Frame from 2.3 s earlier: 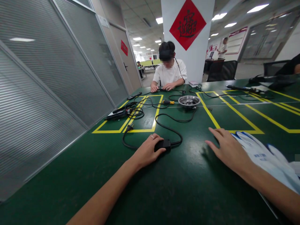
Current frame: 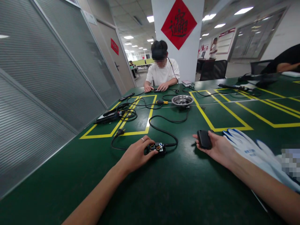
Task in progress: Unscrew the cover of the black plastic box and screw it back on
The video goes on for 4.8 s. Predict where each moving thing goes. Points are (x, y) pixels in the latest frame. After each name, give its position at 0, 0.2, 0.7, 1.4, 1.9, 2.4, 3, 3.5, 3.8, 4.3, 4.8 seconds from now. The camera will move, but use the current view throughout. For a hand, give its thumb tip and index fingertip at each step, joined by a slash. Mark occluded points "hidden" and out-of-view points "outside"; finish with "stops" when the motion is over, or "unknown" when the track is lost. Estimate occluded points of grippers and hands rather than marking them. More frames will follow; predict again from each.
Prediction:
black plastic box cover: (204, 139) (205, 137) (193, 136) (199, 137) (199, 137) (199, 137) (199, 137) (198, 138) (198, 139) (196, 136) (171, 162)
black plastic box base: (158, 153) (158, 152) (158, 152) (165, 155) (178, 166) (177, 167) (178, 169) (178, 169) (178, 168) (176, 168) (175, 169)
circuit board with black power cord: (157, 148) (157, 147) (157, 147) (155, 141) (171, 158) (178, 163) (177, 164) (178, 164) (177, 164) (176, 163) (182, 163)
left hand: (156, 152)/(156, 145) (156, 151)/(156, 145) (155, 150)/(156, 144) (155, 147)/(153, 139) (171, 165)/(169, 154) (175, 175)/(177, 157) (173, 174)/(178, 160) (172, 173)/(182, 163) (172, 173)/(180, 157) (172, 166)/(175, 151) (170, 173)/(176, 150)
right hand: (207, 131)/(198, 133) (203, 132)/(198, 131) (191, 140)/(191, 132) (171, 161)/(164, 159) (196, 168)/(188, 152) (199, 165)/(186, 156) (196, 160)/(190, 156) (204, 145)/(200, 134) (206, 145)/(202, 134) (205, 146)/(206, 131) (205, 158)/(203, 146)

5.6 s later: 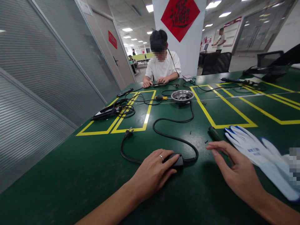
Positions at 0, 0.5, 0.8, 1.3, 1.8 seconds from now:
screwdriver with dark green handle: (219, 140) (219, 140) (224, 148) (247, 141) (240, 149)
left hand: (174, 171)/(181, 156) (175, 172)/(177, 149) (174, 172)/(178, 150) (168, 169)/(175, 156) (169, 170)/(177, 160)
right hand: (213, 154)/(209, 146) (218, 144)/(217, 135) (217, 145)/(221, 142) (239, 139)/(250, 134) (228, 148)/(238, 143)

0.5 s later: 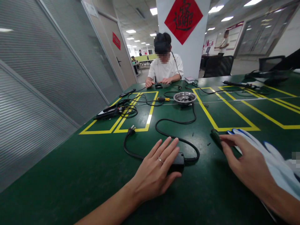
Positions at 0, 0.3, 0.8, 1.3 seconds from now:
screwdriver with dark green handle: (222, 147) (228, 150) (254, 143) (246, 151)
left hand: (178, 172)/(181, 149) (177, 172)/(182, 151) (172, 169)/(178, 157) (172, 170)/(181, 160)
right hand: (222, 146)/(221, 137) (220, 147)/(224, 144) (243, 142)/(254, 137) (232, 150)/(243, 146)

